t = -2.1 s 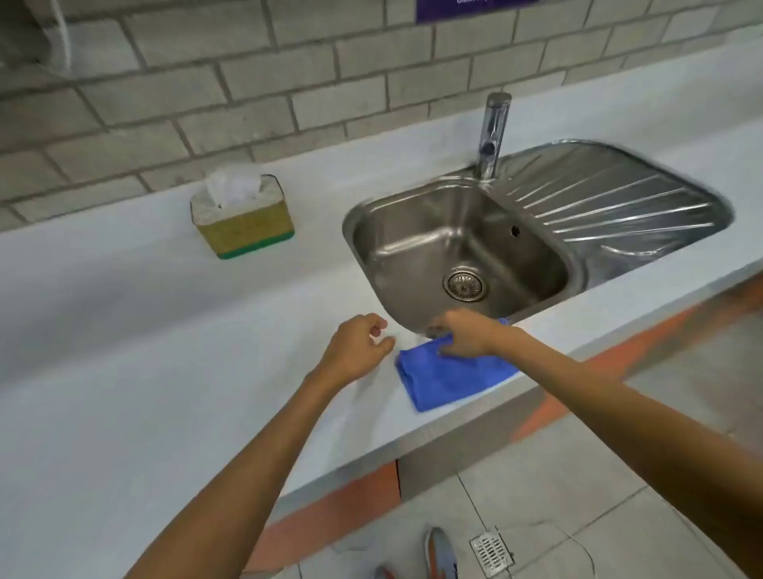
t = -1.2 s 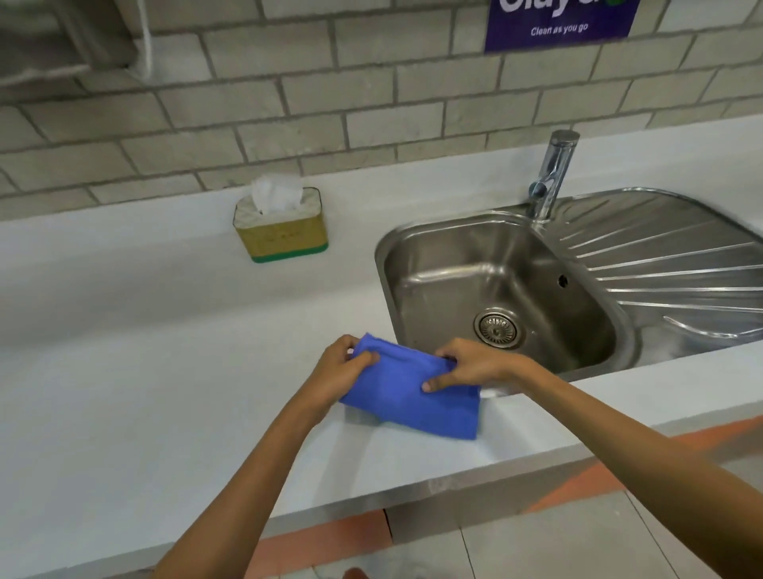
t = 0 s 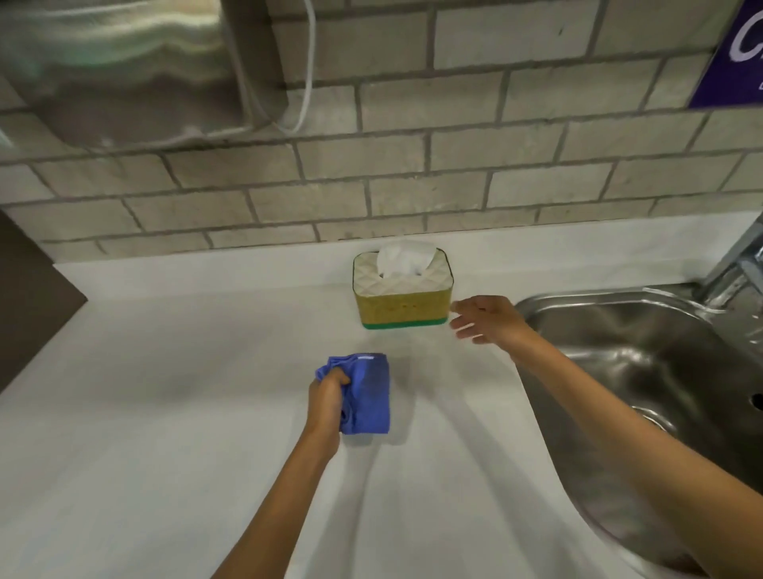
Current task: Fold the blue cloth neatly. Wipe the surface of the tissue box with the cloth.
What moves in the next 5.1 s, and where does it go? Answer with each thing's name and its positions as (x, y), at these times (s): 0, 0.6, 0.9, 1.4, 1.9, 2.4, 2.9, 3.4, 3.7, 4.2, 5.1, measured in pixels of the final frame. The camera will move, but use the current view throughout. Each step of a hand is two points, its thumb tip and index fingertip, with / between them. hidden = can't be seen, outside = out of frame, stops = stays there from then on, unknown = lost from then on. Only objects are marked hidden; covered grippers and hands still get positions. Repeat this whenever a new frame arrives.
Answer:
blue cloth: (361, 393) (348, 319) (348, 315) (344, 367) (336, 459) (348, 473) (300, 446) (356, 458) (353, 444) (439, 445) (427, 444)
yellow and green tissue box: (403, 290) (403, 290) (403, 288) (418, 341) (438, 419) (439, 424) (441, 426) stops
left hand: (345, 383)/(350, 380) (337, 310)/(350, 305) (337, 305)/(348, 301) (332, 348)/(347, 340) (320, 404)/(341, 423) (330, 416)/(358, 438) (306, 417)/(280, 426) (370, 427)/(359, 423) (367, 431)/(349, 420) (437, 450)/(431, 433) (427, 462)/(417, 419)
right hand: (453, 305)/(449, 312) (433, 297)/(449, 245) (431, 298)/(433, 244) (447, 335)/(455, 291) (479, 390)/(466, 380) (478, 386)/(460, 390) (478, 387)/(461, 395) (481, 391)/(460, 387) (483, 394)/(471, 402) (482, 392)/(471, 398) (482, 400)/(471, 406)

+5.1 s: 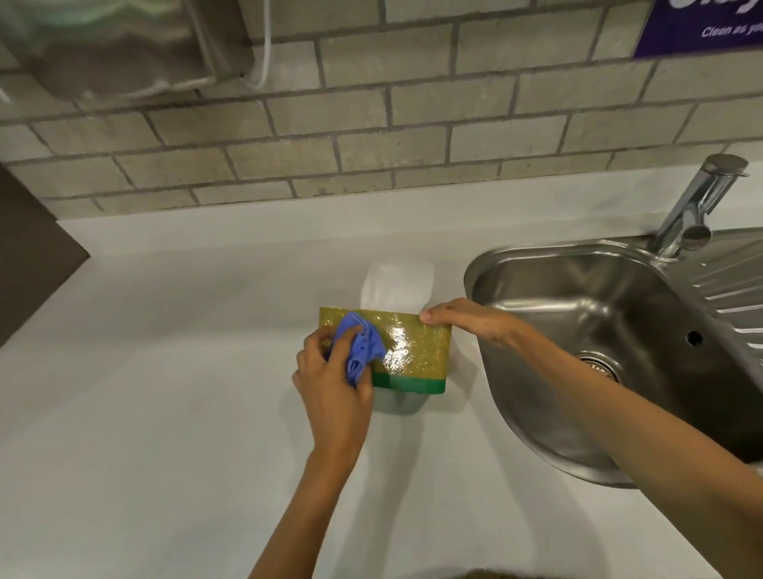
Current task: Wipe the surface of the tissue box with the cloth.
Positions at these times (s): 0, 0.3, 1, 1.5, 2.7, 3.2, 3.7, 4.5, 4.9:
blue cloth: (360, 346) (387, 368) (371, 343) (359, 373) (322, 368) (327, 366) (325, 305) (368, 277) (366, 298)
yellow and green tissue box: (385, 349) (388, 348) (384, 340) (391, 325) (393, 334) (396, 332) (393, 306) stops
left hand: (363, 364)/(356, 330) (388, 393)/(386, 353) (375, 360)/(363, 328) (348, 348)/(364, 349) (330, 353)/(328, 350) (335, 350)/(336, 347) (332, 289)/(330, 283) (374, 268)/(356, 268) (367, 323)/(364, 282)
right hand: (417, 319)/(414, 330) (421, 319)/(417, 331) (412, 316)/(418, 316) (396, 330)/(451, 280) (422, 369)/(442, 320) (420, 358)/(417, 307) (431, 269)/(414, 284) (423, 264)/(414, 284) (420, 269)/(411, 289)

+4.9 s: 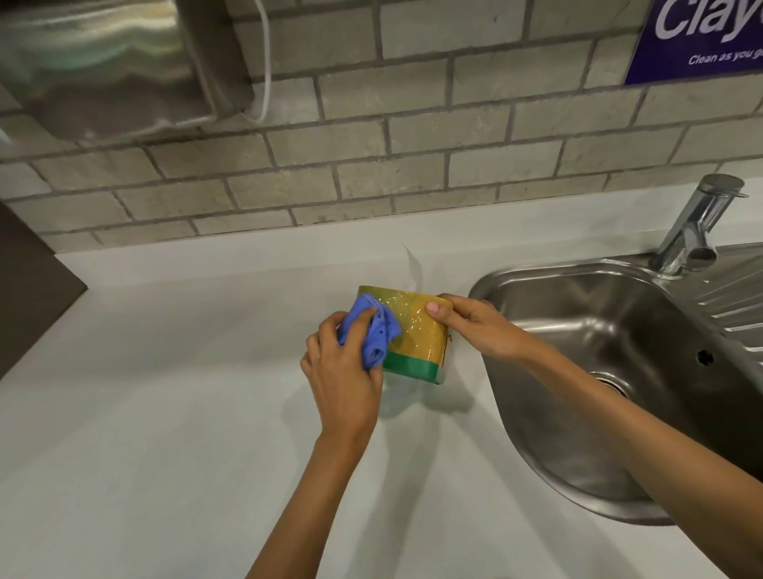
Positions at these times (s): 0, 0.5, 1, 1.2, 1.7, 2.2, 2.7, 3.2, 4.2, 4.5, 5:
blue cloth: (372, 331) (392, 317) (385, 322) (381, 320) (369, 320) (340, 338) (326, 391) (304, 431) (318, 348) (356, 328) (360, 331)
yellow and green tissue box: (402, 333) (402, 333) (399, 335) (396, 334) (398, 335) (385, 342) (397, 355) (390, 378) (394, 346) stops
left hand: (373, 357)/(369, 314) (392, 349)/(390, 305) (422, 332)/(382, 290) (405, 322)/(376, 295) (384, 331)/(367, 308) (350, 336)/(330, 320) (329, 366)/(333, 374) (298, 404)/(302, 400) (320, 324)/(321, 329) (369, 330)/(347, 304) (372, 343)/(356, 320)
right hand: (427, 300)/(417, 320) (424, 299)/(418, 321) (420, 303)/(416, 325) (418, 306)/(414, 326) (415, 304)/(418, 327) (386, 328)/(398, 320) (346, 399)/(381, 368) (438, 394)/(445, 330) (425, 318)/(429, 319) (428, 310)/(428, 313) (424, 316)/(428, 310)

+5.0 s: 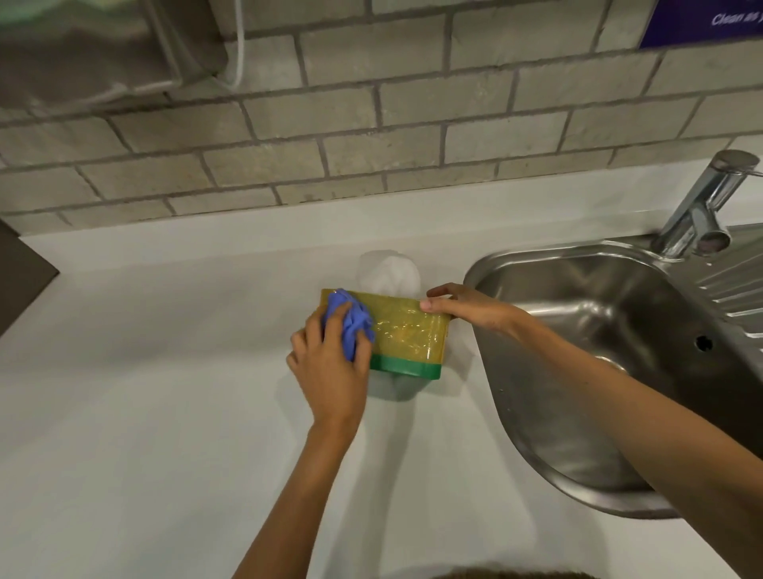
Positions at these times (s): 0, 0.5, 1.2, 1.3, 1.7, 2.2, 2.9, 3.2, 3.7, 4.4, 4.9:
blue cloth: (349, 322) (395, 325) (356, 331) (349, 339) (378, 391) (347, 408) (320, 371) (320, 335) (333, 312) (390, 298) (427, 314)
yellow and green tissue box: (385, 333) (381, 332) (389, 330) (390, 330) (393, 338) (399, 367) (392, 369) (389, 335) (397, 323) (402, 322) (395, 321)
left hand: (362, 336)/(345, 311) (410, 347)/(395, 315) (369, 334)/(351, 315) (356, 327)/(341, 318) (370, 372)/(375, 373) (340, 389)/(346, 382) (322, 343)/(329, 345) (325, 307)/(331, 314) (337, 286)/(338, 293) (403, 304)/(384, 279) (436, 343)/(425, 308)
right hand: (418, 306)/(422, 297) (413, 304)/(425, 296) (416, 317)/(436, 291) (414, 319)/(438, 284) (395, 363)/(444, 281) (442, 385)/(461, 336) (438, 349)/(446, 330) (432, 297)/(447, 268) (415, 352)/(421, 270) (413, 363)/(424, 276) (420, 364)/(423, 277)

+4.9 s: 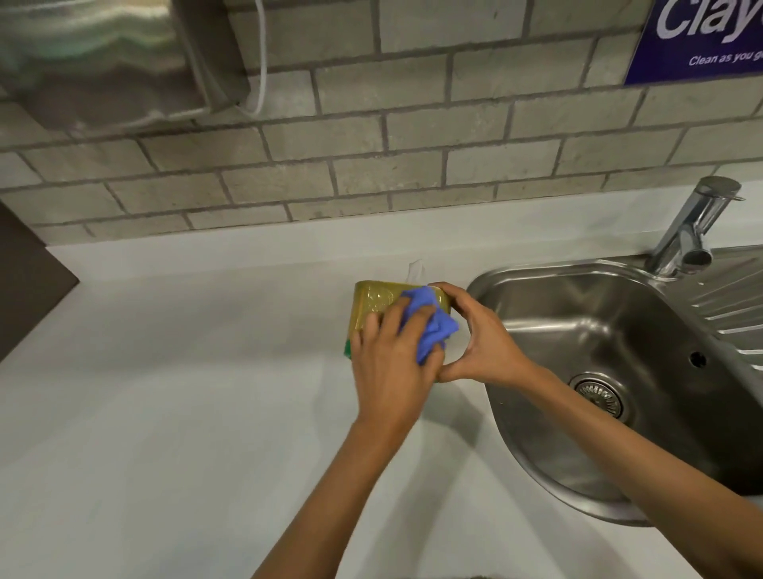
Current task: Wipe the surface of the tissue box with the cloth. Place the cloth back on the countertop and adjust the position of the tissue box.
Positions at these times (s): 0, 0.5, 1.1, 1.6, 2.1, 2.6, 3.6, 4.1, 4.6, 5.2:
blue cloth: (427, 321) (372, 330) (337, 362) (335, 399) (347, 407) (316, 409) (539, 442) (596, 494) (589, 550) (593, 548)
yellow and green tissue box: (397, 327) (399, 330) (399, 332) (391, 348) (395, 349) stops
left hand: (435, 348)/(425, 315) (382, 349)/(371, 320) (341, 344)/(335, 333) (335, 370)/(339, 372) (344, 376)/(345, 382) (308, 376)/(316, 376) (512, 404)/(509, 416) (512, 469)/(509, 450) (510, 526)/(490, 471) (396, 407)/(392, 396)
right hand: (420, 368)/(424, 286) (415, 372)/(423, 289) (413, 382)/(424, 295) (404, 408)/(409, 330) (417, 408)/(408, 345) (415, 403)/(431, 331) (547, 450)/(525, 416) (650, 476)/(653, 463) (647, 526)/(670, 490) (473, 300)/(471, 298)

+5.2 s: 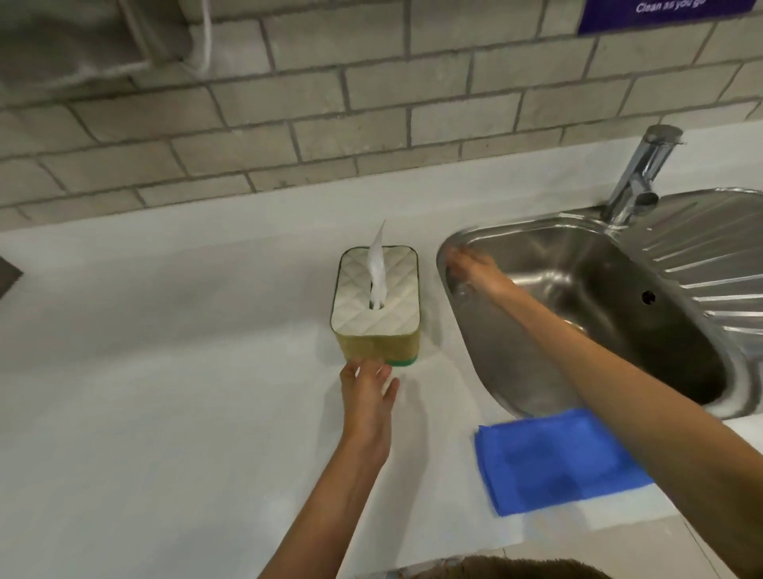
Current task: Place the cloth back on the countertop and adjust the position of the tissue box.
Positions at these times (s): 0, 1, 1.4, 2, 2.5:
yellow and green tissue box: (377, 307) (349, 235) (350, 228) stops
left hand: (381, 362)/(375, 354) (286, 232)/(311, 235) (293, 221)/(315, 223) (299, 210)/(313, 212) (297, 207)/(298, 219)
right hand: (446, 255)/(444, 255) (395, 224)/(391, 223) (391, 221)/(387, 214) (387, 214)/(383, 209) (390, 215)/(405, 214)

